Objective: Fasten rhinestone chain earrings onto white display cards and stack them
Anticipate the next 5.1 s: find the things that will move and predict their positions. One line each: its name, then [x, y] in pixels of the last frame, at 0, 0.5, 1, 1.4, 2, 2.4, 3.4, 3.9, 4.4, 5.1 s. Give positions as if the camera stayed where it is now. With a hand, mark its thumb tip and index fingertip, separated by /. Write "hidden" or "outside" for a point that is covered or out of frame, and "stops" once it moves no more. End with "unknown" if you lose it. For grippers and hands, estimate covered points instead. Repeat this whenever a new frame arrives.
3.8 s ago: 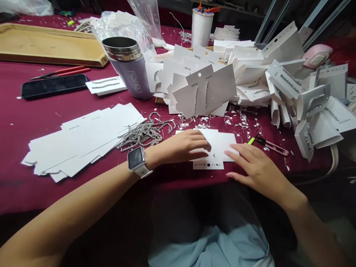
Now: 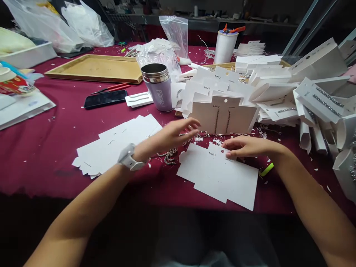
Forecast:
white MNG display card: [219, 174] [223, 177] [221, 178] [221, 178] [224, 177] [217, 174] [210, 171] [210, 170] [212, 171] [218, 180]
rhinestone chain earring: hidden hidden hidden [205, 151] [211, 159] [222, 157] [222, 161] [224, 165] [225, 165] [223, 175]
left hand: [198, 133]/[200, 129] [179, 132]/[175, 133] [190, 129]/[187, 123] [202, 150]/[202, 141] [208, 176]/[194, 157] [200, 170]/[192, 157] [205, 163]/[202, 163] [205, 164]/[208, 158] [203, 146]/[210, 162] [210, 173]/[219, 170]
right hand: [226, 157]/[223, 155] [223, 152]/[219, 150] [213, 145]/[207, 140] [208, 155]/[206, 151] [217, 154]/[211, 151] [219, 151]/[212, 137] [214, 157]/[207, 155] [214, 155]/[217, 162] [217, 156]/[220, 163] [218, 161]/[218, 162]

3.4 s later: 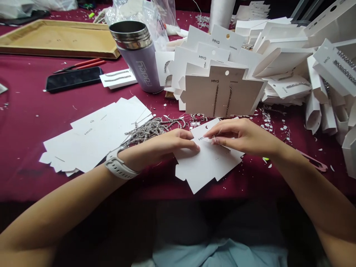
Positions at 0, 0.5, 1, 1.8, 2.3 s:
white MNG display card: [209, 158] [209, 157] [211, 158] [219, 168] [221, 180]
rhinestone chain earring: [222, 146] [225, 151] [226, 150] [225, 161] [226, 174]
left hand: [203, 150]/[199, 150] [203, 151]/[206, 143] [200, 130]/[209, 148] [210, 161]/[220, 156] [210, 168]/[222, 166]
right hand: [213, 142]/[205, 140] [213, 141]/[216, 148] [217, 141]/[219, 149] [219, 147]/[219, 148] [174, 123]/[172, 124]

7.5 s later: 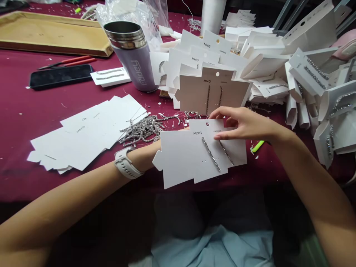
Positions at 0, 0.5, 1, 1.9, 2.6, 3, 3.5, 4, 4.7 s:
white MNG display card: [203, 154] [204, 155] [209, 152] [211, 154] [212, 157] [211, 158] [211, 158] [216, 134] [209, 150]
rhinestone chain earring: [226, 152] [225, 162] [230, 159] [219, 158] [220, 161] [221, 164] [219, 164] [223, 143] hidden
rhinestone chain earring: [211, 154] [210, 160] [214, 156] [207, 158] [205, 161] [205, 163] [205, 162] [208, 140] hidden
right hand: [215, 139]/[210, 124] [217, 145]/[219, 144] [221, 141]/[217, 141] [217, 142]/[210, 136] [215, 135]/[211, 138] [215, 150]/[207, 135] [215, 147]/[211, 142] [223, 128]/[225, 128] [226, 162]/[217, 160]

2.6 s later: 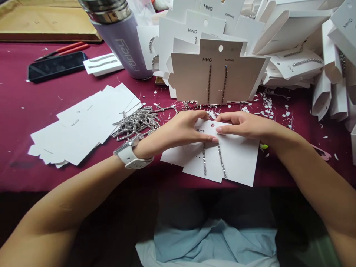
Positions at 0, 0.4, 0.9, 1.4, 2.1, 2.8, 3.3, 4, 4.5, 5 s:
white MNG display card: [211, 154] [211, 156] [211, 155] [215, 128] [208, 147] [211, 145] [208, 145] [209, 149] [209, 149] [204, 146]
rhinestone chain earring: [221, 159] [222, 163] [220, 163] [224, 141] hidden hidden hidden hidden hidden hidden
rhinestone chain earring: [204, 159] [204, 161] [204, 160] [205, 137] hidden hidden hidden hidden hidden hidden
left hand: [219, 141]/[207, 128] [216, 140]/[202, 130] [208, 139]/[207, 126] [207, 117]/[214, 97] [204, 168]/[207, 163] [209, 156]/[205, 156] [200, 161]/[204, 160] [197, 172]/[206, 164] [194, 171]/[207, 163] [192, 172]/[208, 163]
right hand: [216, 130]/[211, 132] [216, 147]/[207, 128] [215, 143]/[211, 137] [223, 122]/[227, 121] [228, 162]/[218, 159] [222, 153]/[219, 154] [230, 169]/[214, 167] [188, 113]/[188, 113] [192, 126]/[191, 131] [213, 153]/[209, 160]

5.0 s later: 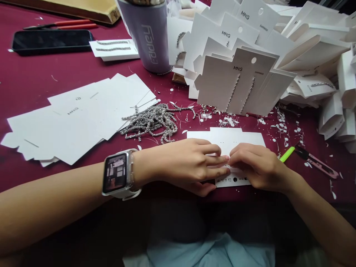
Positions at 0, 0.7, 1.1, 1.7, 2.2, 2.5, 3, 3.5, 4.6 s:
left hand: [215, 182]/[229, 172] [214, 179]/[228, 170] [213, 181]/[229, 171] [212, 181]/[228, 172] [210, 181]/[224, 172] [213, 179]/[224, 171] [211, 179]/[224, 171] [213, 179]/[227, 169] [212, 161]/[219, 163]
right hand: [236, 162]/[233, 170] [234, 161]/[232, 171] [237, 159]/[233, 171] [234, 159]/[233, 172] [240, 159]/[234, 170] [239, 159]/[233, 170] [239, 159]/[234, 169] [238, 161]/[234, 169] [230, 167]/[226, 167]

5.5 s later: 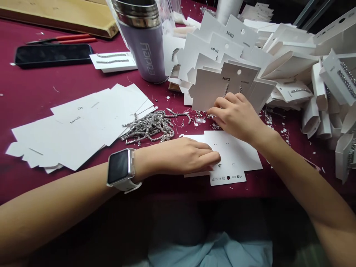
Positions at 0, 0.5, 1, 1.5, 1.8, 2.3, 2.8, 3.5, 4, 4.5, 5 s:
left hand: [214, 167]/[214, 165] [214, 176]/[224, 172] [218, 195]/[229, 174] [219, 199]/[234, 173] [218, 194]/[233, 172] [217, 192]/[234, 173] [218, 190]/[235, 172] [219, 170]/[225, 166] [223, 161]/[220, 163] [223, 161]/[222, 162] [220, 158]/[223, 162]
right hand: [216, 113]/[212, 118] [214, 114]/[210, 118] [230, 131]/[226, 125] [240, 163]/[238, 166] [238, 161]/[237, 164] [242, 161]/[242, 165] [244, 162]/[242, 166] [238, 164]/[237, 165] [237, 162]/[235, 164] [235, 159]/[232, 162] [238, 158]/[239, 163]

